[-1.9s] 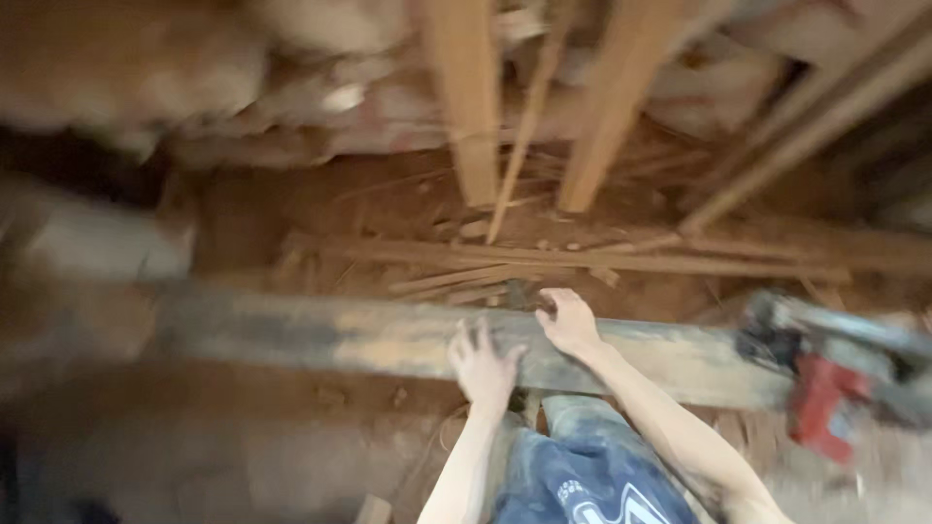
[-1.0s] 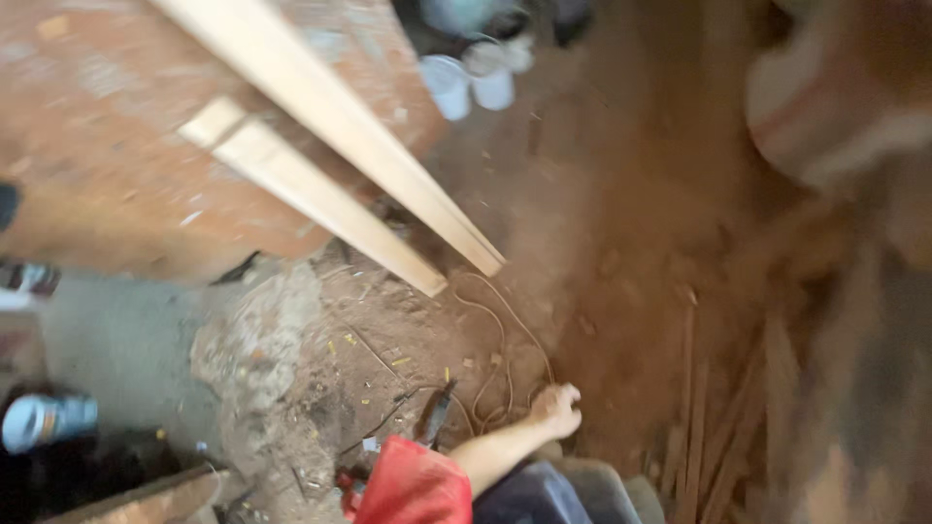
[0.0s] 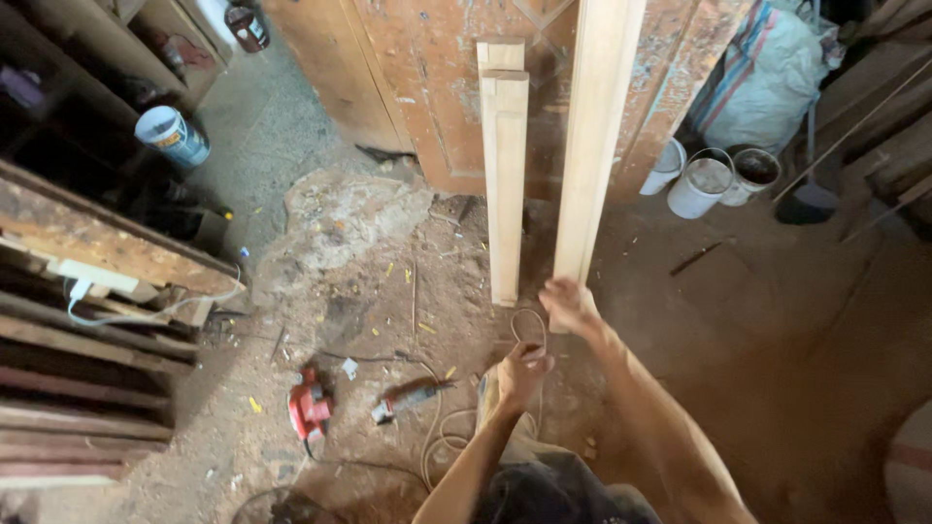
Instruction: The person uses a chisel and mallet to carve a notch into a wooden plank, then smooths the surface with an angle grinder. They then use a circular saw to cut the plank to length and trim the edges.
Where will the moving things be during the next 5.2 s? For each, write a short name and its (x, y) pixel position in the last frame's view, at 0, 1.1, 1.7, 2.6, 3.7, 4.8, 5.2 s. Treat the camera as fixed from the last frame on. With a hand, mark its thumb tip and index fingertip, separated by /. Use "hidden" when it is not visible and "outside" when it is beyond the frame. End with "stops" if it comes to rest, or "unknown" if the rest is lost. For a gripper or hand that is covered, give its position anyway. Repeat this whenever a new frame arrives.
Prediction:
short notched wooden plank: (505, 192) (497, 187) outside outside outside outside outside
left hand: (548, 360)/(539, 346) (498, 239)/(479, 191) (571, 518)/outside outside outside outside outside
right hand: (538, 303)/(542, 291) (481, 171)/(519, 178) outside outside outside outside outside

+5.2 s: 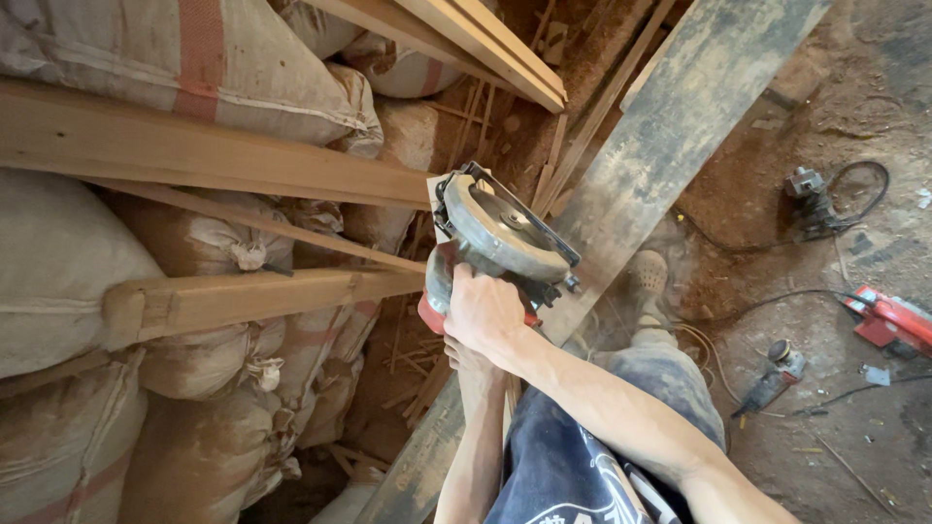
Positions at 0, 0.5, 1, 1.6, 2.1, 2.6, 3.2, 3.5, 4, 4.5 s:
short notched wooden plank: (492, 364) (488, 367) (478, 347) (481, 320) (427, 335) (465, 336) (463, 334) (469, 342) (470, 341) (460, 326)
red and grey circular saw: (491, 250) (487, 247) (484, 234) (461, 209) (537, 178) (536, 222) (478, 230) (464, 241) (452, 233) (442, 219)
left hand: (496, 327)/(458, 324) (492, 321)/(455, 318) (512, 326)/(459, 308) (516, 327)/(462, 305) (425, 343)/(409, 322) (470, 338)/(423, 338) (500, 348)/(444, 330) (503, 344)/(445, 327) (501, 344)/(448, 327) (499, 345)/(453, 328)
right hand: (455, 312)/(466, 286) (460, 308)/(464, 280) (455, 301)/(463, 262) (437, 259)/(439, 224) (488, 264)/(492, 222) (493, 300)/(498, 259) (444, 275)/(448, 247) (441, 299)/(447, 271) (438, 291)/(436, 260) (417, 273)/(421, 248)

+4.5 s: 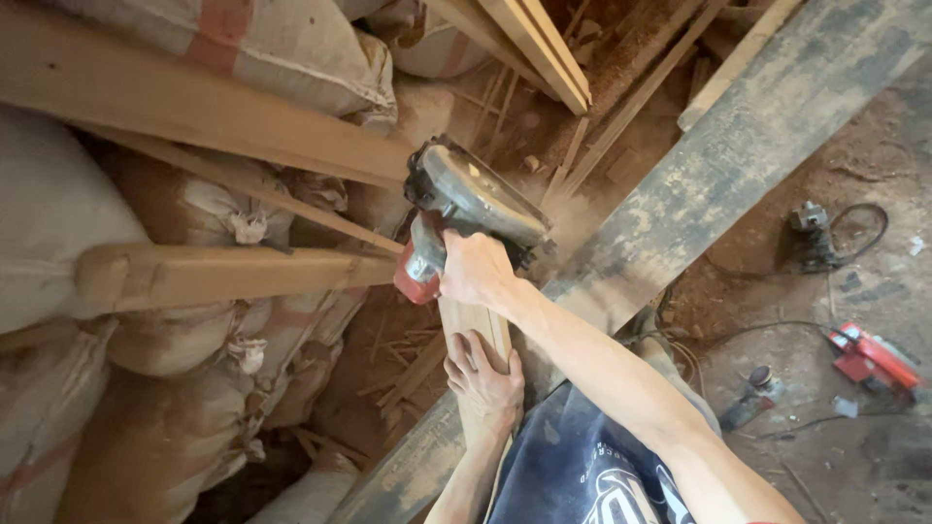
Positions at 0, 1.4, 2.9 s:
short notched wooden plank: (475, 332) outside (473, 349)
red and grey circular saw: (466, 215) (552, 286) (564, 272)
left hand: (514, 355)/(467, 333) outside (512, 360)/(454, 326)
right hand: (442, 274)/(449, 247) (560, 315)/(549, 267) (548, 317)/(560, 270)

